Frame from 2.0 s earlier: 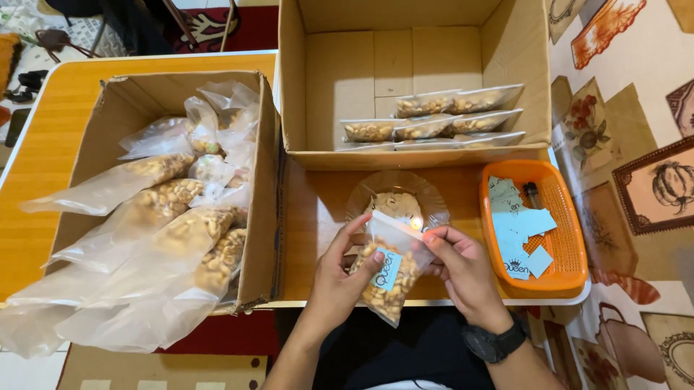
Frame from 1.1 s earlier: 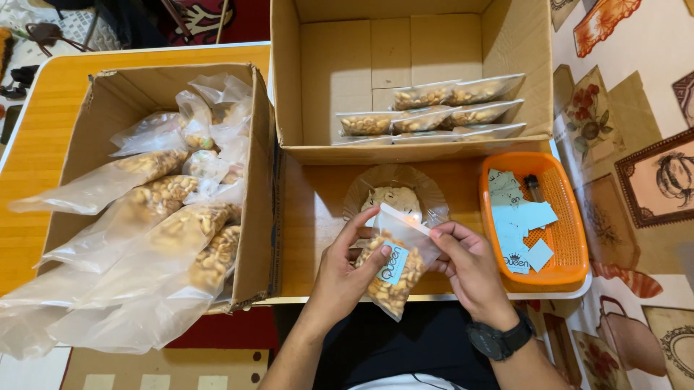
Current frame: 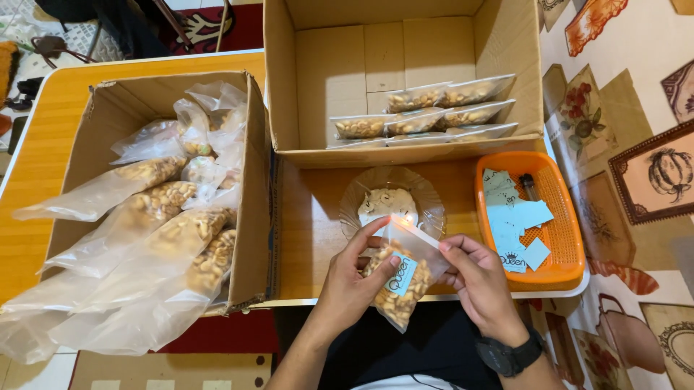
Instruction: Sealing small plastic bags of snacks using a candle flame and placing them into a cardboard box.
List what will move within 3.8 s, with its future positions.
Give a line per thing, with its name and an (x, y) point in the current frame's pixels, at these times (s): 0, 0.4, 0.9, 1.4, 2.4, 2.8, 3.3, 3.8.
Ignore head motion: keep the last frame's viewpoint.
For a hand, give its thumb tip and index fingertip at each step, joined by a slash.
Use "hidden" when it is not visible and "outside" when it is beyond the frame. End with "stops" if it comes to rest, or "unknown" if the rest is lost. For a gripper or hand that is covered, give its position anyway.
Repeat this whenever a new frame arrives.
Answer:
small snack bag with blue Queen label: (403, 274) (408, 278) (416, 286) (410, 305) (392, 307) (391, 311) stops
left hand: (397, 258)/(391, 219) (404, 262)/(397, 221) (412, 272)/(407, 227) (412, 314)/(406, 257) (381, 300)/(392, 296) (384, 299)/(365, 254) (378, 296)/(349, 253) (383, 301)/(379, 269)
right hand: (443, 247)/(440, 251) (450, 252)/(445, 256) (457, 260)/(455, 265) (431, 289)/(430, 286) (403, 305)/(400, 300) (402, 306)/(399, 302) (399, 304)/(399, 304) (396, 308)/(400, 306)

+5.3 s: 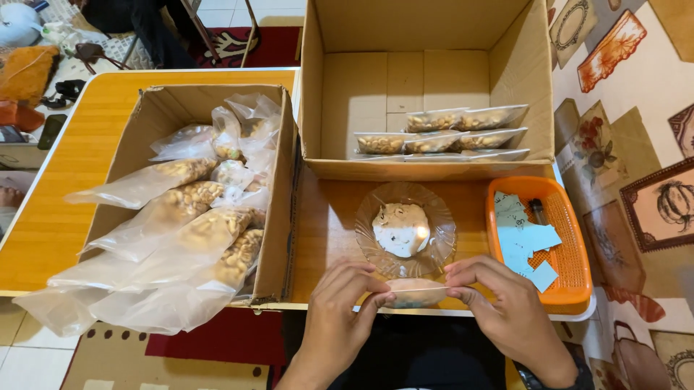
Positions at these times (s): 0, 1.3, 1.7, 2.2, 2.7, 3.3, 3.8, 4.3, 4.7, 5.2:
small snack bag with blue Queen label: (415, 294) (435, 294) (436, 285) (446, 270) (443, 267) (435, 271) (432, 278) (429, 283) (429, 291) (417, 303)
left hand: (393, 291)/(383, 293) (407, 284)/(428, 274) (408, 272)/(430, 266) (405, 260)/(407, 272) (403, 256)/(399, 274) (396, 263)/(391, 282) (393, 273)/(388, 290) (389, 281)/(385, 297) (398, 282)/(400, 278) (402, 289)/(415, 288)
right hand: (450, 291)/(449, 294) (451, 256)/(439, 263) (454, 252)/(449, 260) (454, 228)/(449, 245) (447, 224)/(444, 239) (438, 229)/(435, 241) (434, 235)/(429, 246) (428, 240)/(425, 251) (422, 249)/(419, 260) (418, 277)/(411, 281)

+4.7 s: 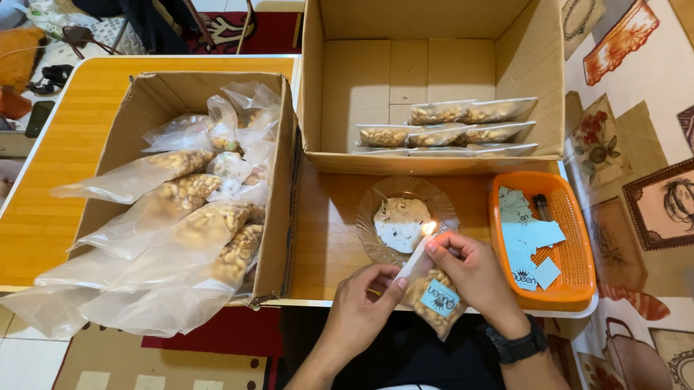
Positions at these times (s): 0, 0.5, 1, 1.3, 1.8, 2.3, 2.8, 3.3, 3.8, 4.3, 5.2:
small snack bag with blue Queen label: (434, 290) (422, 303) (428, 313) (434, 314) (441, 307) (436, 308) (430, 310) (437, 292) (403, 279) (404, 270) (418, 277)
left hand: (404, 281)/(404, 277) (408, 289)/(420, 288) (419, 304)/(428, 306) (424, 307)/(423, 319) (428, 301)/(429, 309) (429, 304)/(426, 310) (417, 302)/(425, 295) (355, 249)/(374, 248) (398, 266)/(386, 228) (398, 257)/(389, 221) (413, 262)/(406, 222)
right hand: (427, 247)/(424, 258) (424, 276)/(416, 280) (434, 286)/(417, 290) (446, 283)/(431, 286) (461, 276)/(447, 278) (436, 300)/(428, 295) (449, 293)/(442, 300) (472, 259)/(465, 260) (439, 250)/(434, 253) (440, 243)/(438, 248) (454, 252)/(451, 255)

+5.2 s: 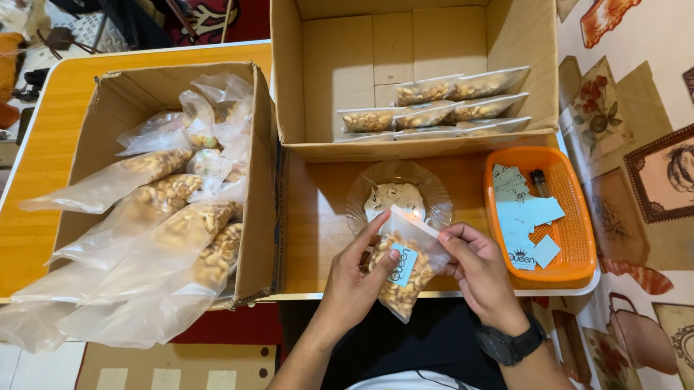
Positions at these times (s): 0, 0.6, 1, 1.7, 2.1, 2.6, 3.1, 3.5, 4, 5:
small snack bag with blue Queen label: (406, 266) (412, 273) (418, 279) (414, 304) (405, 317) (401, 318) (405, 317) (403, 316) (402, 317) (404, 302)
left hand: (397, 253)/(390, 211) (406, 258)/(400, 218) (413, 265)/(408, 222) (410, 308)/(400, 254) (401, 310)/(405, 304) (394, 310)/(402, 303) (398, 308)/(403, 300) (403, 313)/(406, 303) (394, 314)/(402, 305) (386, 308)/(381, 307)
right hand: (444, 238)/(441, 241) (452, 245)/(448, 250) (460, 250)/(455, 256) (434, 288)/(433, 286) (416, 311)/(413, 303) (410, 312)/(410, 308) (413, 311)/(411, 302) (407, 311)/(407, 306) (405, 315)/(405, 311) (433, 293)/(435, 291)

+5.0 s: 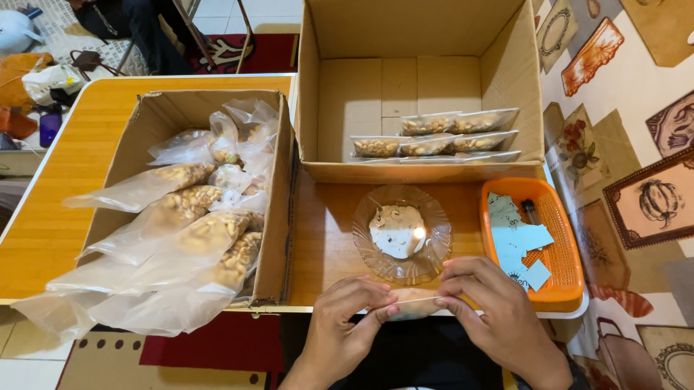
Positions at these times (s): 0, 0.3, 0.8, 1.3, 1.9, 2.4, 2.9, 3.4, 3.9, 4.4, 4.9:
small snack bag with blue Queen label: (414, 303) (422, 302) (434, 300) (434, 278) (428, 273) (424, 279) (419, 285) (424, 278) (434, 268) (443, 261) (427, 298)
left hand: (399, 306)/(395, 306) (400, 304)/(400, 300) (404, 283)/(408, 282) (402, 262)/(400, 270) (394, 264)/(389, 274) (387, 274)/(383, 284) (381, 282)/(376, 293) (386, 274)/(381, 285) (395, 261)/(391, 271) (404, 250)/(401, 259) (405, 292)/(409, 290)
right hand: (440, 297)/(441, 296) (450, 301)/(463, 300) (466, 265)/(456, 264) (450, 242)/(446, 245) (436, 231)/(436, 240) (429, 237)/(428, 242) (422, 244)/(421, 248) (429, 237)/(428, 243) (438, 227)/(438, 235) (455, 221)/(453, 230) (448, 274)/(441, 266)

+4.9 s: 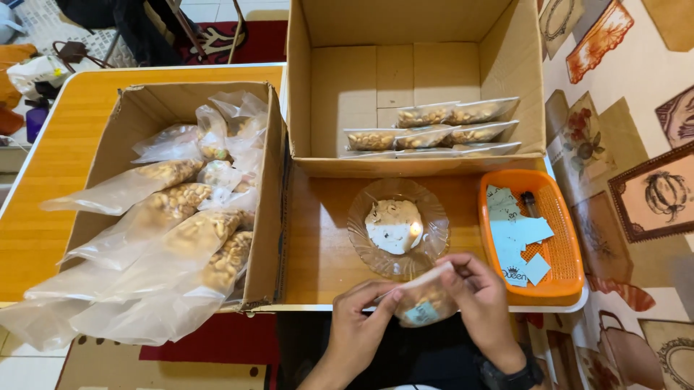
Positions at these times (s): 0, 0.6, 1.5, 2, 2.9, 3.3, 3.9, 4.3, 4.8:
small snack bag with blue Queen label: (424, 299) (404, 324) (406, 304) (408, 315) (403, 304) (410, 308) (401, 284) (398, 282) (402, 271)
left hand: (401, 293)/(405, 290) (396, 316)/(399, 307) (388, 293)/(391, 295) (405, 307)/(405, 302) (383, 293)/(374, 261) (388, 288)/(389, 262) (398, 284)/(379, 234) (392, 273)/(383, 235) (395, 260)/(386, 224)
right hand: (445, 273)/(438, 265) (401, 317)/(401, 312) (441, 295)/(427, 286) (410, 310)/(407, 302) (433, 300)/(430, 290) (456, 293)/(454, 294) (428, 259)/(423, 263) (422, 249)/(420, 253) (427, 242)/(425, 249)

